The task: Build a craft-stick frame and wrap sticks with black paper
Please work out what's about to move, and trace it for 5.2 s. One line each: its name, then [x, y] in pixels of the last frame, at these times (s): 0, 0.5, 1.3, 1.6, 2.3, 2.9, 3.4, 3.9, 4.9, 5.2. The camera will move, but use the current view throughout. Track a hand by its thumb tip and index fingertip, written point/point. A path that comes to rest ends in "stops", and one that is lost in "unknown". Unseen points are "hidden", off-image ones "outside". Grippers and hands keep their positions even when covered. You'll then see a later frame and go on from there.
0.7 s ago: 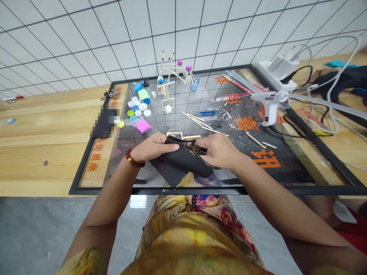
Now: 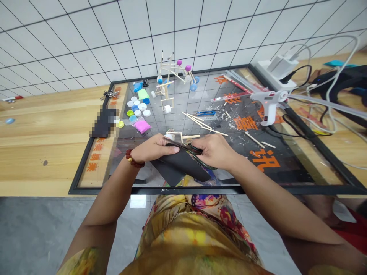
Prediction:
black scissors: [190, 149] [213, 125] [221, 120] [223, 118] [236, 113] [226, 116] [213, 132] [211, 136] stops
black paper sheet: [179, 164] [129, 154] [134, 150] stops
long black paper strip: hidden [186, 148] [194, 150] [198, 149] [205, 148] [196, 149] [189, 144] [192, 134] [194, 127] [194, 127]
left hand: [180, 150]/[181, 154] [118, 131]/[117, 129] [185, 151]/[196, 143] [190, 150]/[200, 140] [209, 137]/[207, 132] [210, 138]/[203, 136] [197, 129]/[201, 131] [196, 129]/[198, 130] [196, 127]/[196, 129] [195, 126]/[197, 131]
right hand: [188, 153]/[201, 155] [202, 134]/[212, 134] [206, 129]/[216, 130] [206, 128]/[216, 127] [212, 126]/[219, 124] [205, 130]/[212, 128] [205, 138]/[221, 136] [203, 143]/[218, 141] [203, 142]/[213, 141] [203, 142]/[219, 143]

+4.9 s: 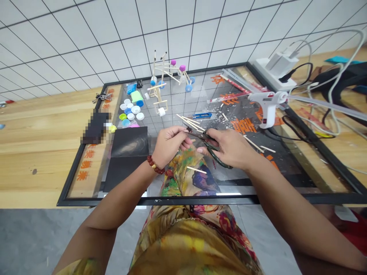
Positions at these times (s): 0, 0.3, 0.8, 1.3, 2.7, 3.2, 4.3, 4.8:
black scissors: [206, 143] [205, 143] [207, 144] [210, 131] [206, 140] [205, 143] stops
long black paper strip: [188, 133] [188, 133] [186, 133] [180, 142] [183, 129] [186, 126] [188, 127] [184, 132]
right hand: [198, 148]/[209, 146] [198, 148]/[215, 148] [197, 147]/[217, 151] [201, 136]/[215, 137] [197, 149]/[210, 145] [194, 152]/[210, 149] [195, 152]/[211, 152] [195, 151]/[213, 154]

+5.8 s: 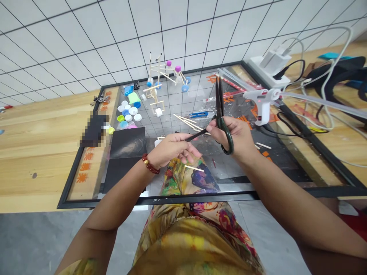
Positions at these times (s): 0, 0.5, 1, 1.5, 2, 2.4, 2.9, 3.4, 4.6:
black scissors: [221, 116] [219, 118] [210, 130] [202, 140] [202, 141] [202, 141] [205, 134] [204, 144] hidden
long black paper strip: [196, 136] [196, 133] [175, 115] [182, 119] [183, 120] [183, 121] [176, 125] [163, 117] hidden
left hand: [192, 147]/[200, 141] [190, 138]/[197, 141] [172, 121]/[180, 121] [177, 126]/[185, 128] [178, 128]/[184, 130] [179, 128]/[185, 131] [175, 126]/[183, 125] [162, 119]/[162, 114] [160, 117]/[157, 110]

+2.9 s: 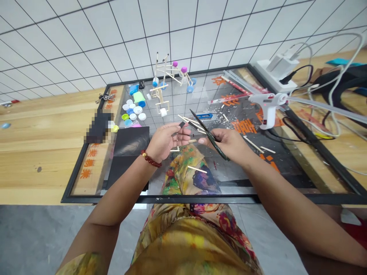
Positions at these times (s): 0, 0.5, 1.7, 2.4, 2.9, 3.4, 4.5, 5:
black scissors: [209, 135] [207, 145] hidden [228, 165] [183, 125] [196, 116] [203, 119] [225, 109]
long black paper strip: [181, 125] [168, 117] hidden hidden hidden hidden hidden hidden
short black paper piece: hidden hidden [181, 132] [181, 132] [181, 132] [184, 128] [183, 133] [193, 118]
left hand: [180, 127]/[188, 125] [167, 119]/[168, 114] [166, 117]/[162, 110] [165, 121]/[165, 116] [165, 123]/[163, 119] [172, 126]/[173, 122] [182, 128]/[180, 120] [154, 113]/[143, 103]
right hand: [199, 141]/[211, 147] [211, 150]/[222, 151] unknown

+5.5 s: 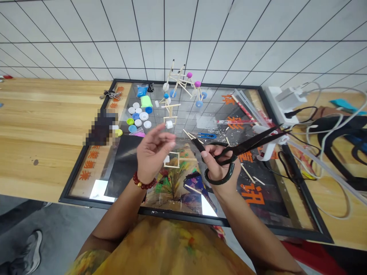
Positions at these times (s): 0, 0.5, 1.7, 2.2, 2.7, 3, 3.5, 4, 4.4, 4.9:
black scissors: [235, 151] [228, 152] [190, 157] [190, 158] [190, 158] [191, 158] [191, 158] [191, 158] [191, 158] [215, 148]
short black paper piece: [198, 145] [193, 147] [176, 141] [176, 141] [176, 141] [176, 142] [177, 143] [178, 144] [178, 144] [184, 151]
left hand: [177, 145]/[169, 126] [198, 152]/[189, 136] [181, 143]/[171, 131] [181, 144]/[171, 132] [182, 144]/[170, 131] [182, 144]/[171, 131] [183, 145]/[171, 132] [183, 147]/[172, 132] [184, 147]/[172, 132] [188, 151]/[178, 135]
right hand: [203, 151]/[215, 156] [197, 153]/[208, 156] [181, 162]/[192, 161] [182, 161]/[193, 163] [185, 158]/[196, 163] [185, 158]/[196, 162] [186, 157]/[197, 162] [186, 157]/[196, 162] [187, 157]/[196, 162] [192, 153]/[203, 154]

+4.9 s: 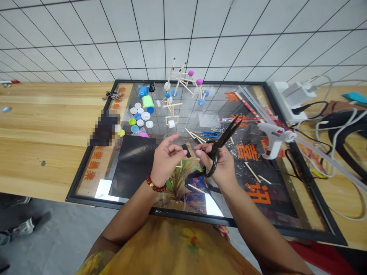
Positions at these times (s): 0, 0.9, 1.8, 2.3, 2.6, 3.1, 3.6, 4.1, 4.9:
black scissors: [217, 147] [216, 148] [228, 143] [213, 149] [216, 147] [208, 155] [213, 149] [219, 154] [225, 156]
short black paper piece: [186, 150] [190, 150] [186, 148] [190, 151] [190, 153] [188, 156] [186, 159] [204, 165] [203, 166]
left hand: [189, 150]/[179, 135] [189, 147]/[182, 136] [189, 148]/[179, 136] [193, 152]/[182, 136] [193, 155]/[186, 136] [147, 138]/[162, 130] [189, 156]/[177, 128] [190, 159]/[181, 129] [173, 153]/[182, 138]
right hand: [194, 153]/[206, 154] [193, 157]/[206, 156] [204, 149]/[214, 150] [190, 160]/[203, 156] [193, 157]/[205, 155] [190, 159]/[200, 162] [194, 155]/[202, 152] [202, 161]/[209, 158] [230, 163]/[235, 162]

